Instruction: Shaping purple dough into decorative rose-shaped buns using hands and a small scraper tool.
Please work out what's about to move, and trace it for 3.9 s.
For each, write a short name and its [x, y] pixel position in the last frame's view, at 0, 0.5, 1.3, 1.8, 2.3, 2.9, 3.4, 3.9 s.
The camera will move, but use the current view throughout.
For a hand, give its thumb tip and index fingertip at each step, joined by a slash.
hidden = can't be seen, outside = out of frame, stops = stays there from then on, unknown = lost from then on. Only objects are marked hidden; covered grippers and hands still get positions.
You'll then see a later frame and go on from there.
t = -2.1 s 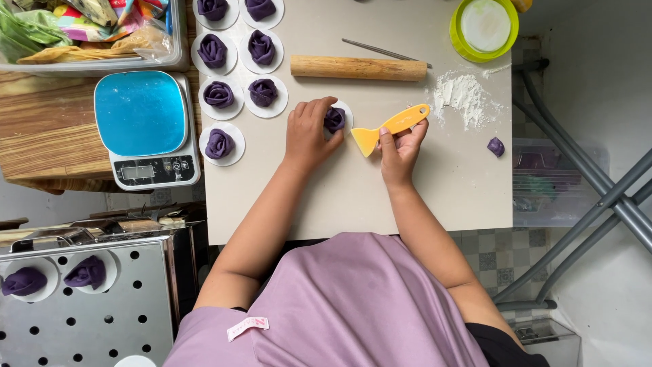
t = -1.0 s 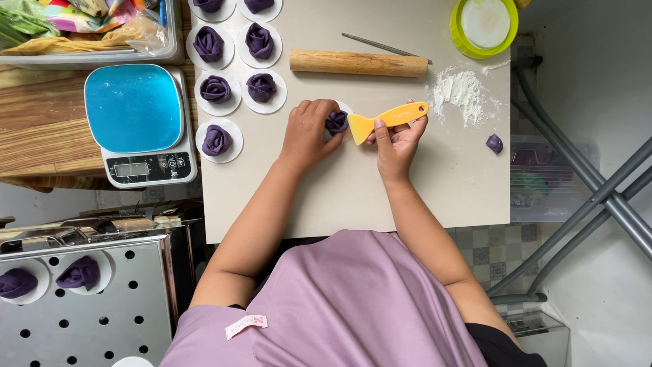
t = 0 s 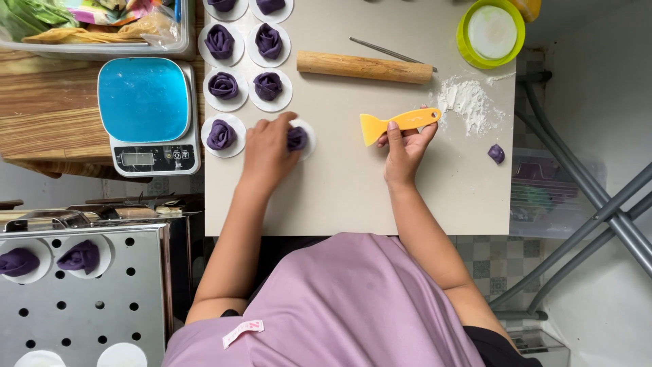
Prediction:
purple dough rose on paper round: [296, 138] [271, 131] stops
yellow plastic scraper: [399, 122] [401, 121] [390, 125] [333, 132] [425, 143] stops
wooden rolling pin: [365, 67] [365, 67] [365, 67] [365, 67] [365, 67] [365, 67] [364, 67] [429, 42]
left hand: [293, 153]/[293, 116] [269, 149]/[259, 106] [344, 191]/[350, 163] [274, 159]/[268, 149] [322, 130]/[317, 108] [352, 122]/[355, 111] [332, 98]/[341, 94] [334, 100]/[343, 98]
right hand: [393, 122]/[424, 108] [394, 123]/[428, 109] [380, 130]/[414, 111] [326, 140]/[347, 114] [418, 147]/[450, 135] [431, 156]/[449, 145] [363, 87]/[364, 56] [435, 57]/[436, 33]

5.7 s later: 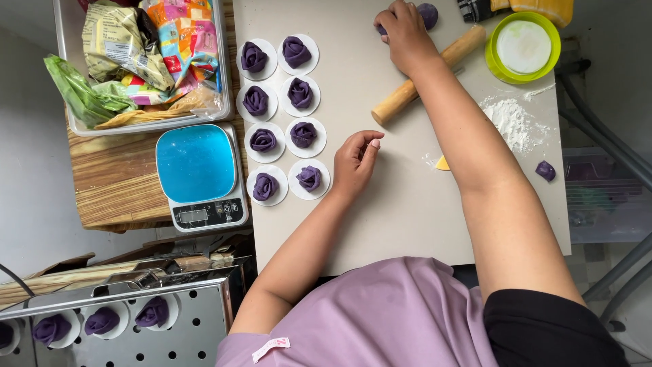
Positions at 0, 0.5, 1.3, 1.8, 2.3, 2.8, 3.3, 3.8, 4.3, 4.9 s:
purple dough ball: [384, 24] [424, 16] [491, 133] [425, 183] [410, 180] [400, 181] [403, 180] [397, 179] [389, 197] [386, 205]
left hand: [374, 143]/[381, 139] [373, 143]/[380, 139] [395, 172]/[398, 152] [404, 173]/[401, 148] [408, 181]/[406, 166] [395, 180]/[394, 171] [399, 181]/[398, 180] [393, 174]/[395, 178] [374, 170]/[377, 192] [379, 191]/[389, 191]
right hand: [390, 35]/[380, 27] [425, 17]/[428, 2] [509, 132]/[498, 117] [436, 174]/[419, 163] [413, 177]/[429, 149] [401, 179]/[402, 166] [414, 173]/[406, 174] [414, 173]/[407, 173] [381, 202]/[392, 207] [383, 208]/[397, 214]

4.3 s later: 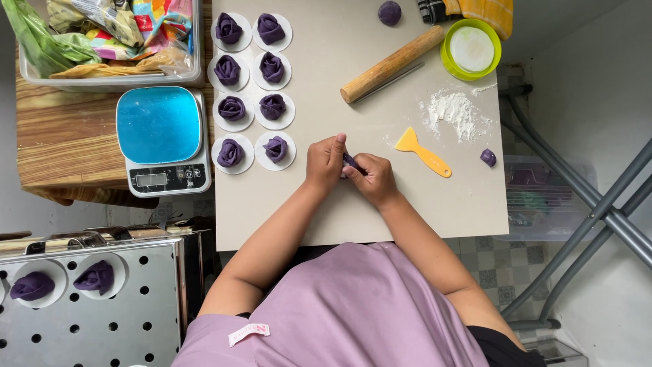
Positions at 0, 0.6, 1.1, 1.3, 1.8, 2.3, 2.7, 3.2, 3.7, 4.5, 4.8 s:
purple dough ball: [352, 163] [349, 167] [342, 164] [347, 156] [352, 164] [355, 150] [363, 149] [353, 139] [359, 150] [357, 141] [356, 149]
left hand: [340, 135]/[342, 159] [344, 151]/[353, 157] [322, 133]/[338, 152] [333, 141]/[350, 144] [347, 137]/[345, 158] [349, 133]/[354, 139] [370, 121]/[357, 140] [351, 113]/[361, 119] [368, 119]/[358, 140] [350, 104]/[358, 127] [360, 114]/[354, 136]
right hand: [345, 166]/[356, 175] [346, 169]/[359, 180] [333, 175]/[349, 173] [346, 164]/[358, 169] [349, 165]/[356, 166] [352, 153]/[361, 156] [367, 143]/[374, 139] [356, 145]/[365, 151] [361, 140]/[366, 143] [351, 146]/[365, 158] [356, 147]/[367, 161]

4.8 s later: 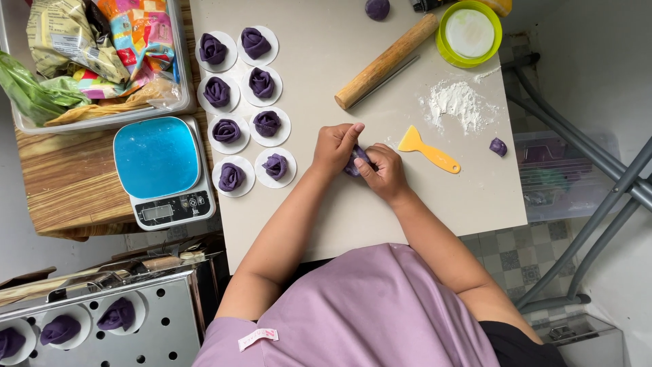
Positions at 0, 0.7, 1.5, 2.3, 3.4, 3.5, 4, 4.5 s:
purple dough ball: [357, 160] [358, 147] [358, 148] [358, 150] [360, 150] [360, 150] [363, 156] [362, 146]
left hand: [357, 124]/[353, 146] [346, 128]/[359, 135] [342, 135]/[360, 137] [343, 136]/[350, 144] [345, 121]/[347, 143] [345, 123]/[346, 144] [352, 128]/[351, 149] [347, 129]/[353, 142]
right hand: [356, 159]/[369, 171] [363, 151]/[369, 159] [359, 151]/[368, 153] [356, 155]/[365, 158] [354, 162]/[363, 154] [353, 161]/[362, 152] [356, 162]/[365, 141] [360, 155]/[367, 154]

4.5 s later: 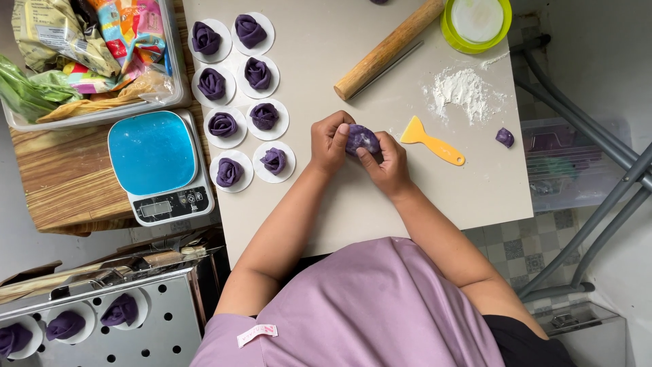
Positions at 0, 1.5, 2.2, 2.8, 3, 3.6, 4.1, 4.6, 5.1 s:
purple dough ball: [362, 140] [358, 146] [360, 142] [361, 151] [357, 146] [368, 154] [358, 137] stops
left hand: [346, 122]/[353, 135] [347, 126]/[351, 139] [348, 122]/[347, 139] [349, 120]/[346, 143] [341, 121]/[346, 139] [359, 122]/[351, 145] [368, 131]/[355, 144] [364, 136]/[355, 145] [366, 136]/[355, 148]
right hand: [360, 148]/[367, 147] [353, 151]/[364, 150] [352, 151]/[364, 150] [349, 161]/[363, 140] [353, 151]/[362, 151] [364, 151]/[373, 138] [384, 110]/[365, 129] [391, 107]/[369, 128] [386, 109]/[370, 132]

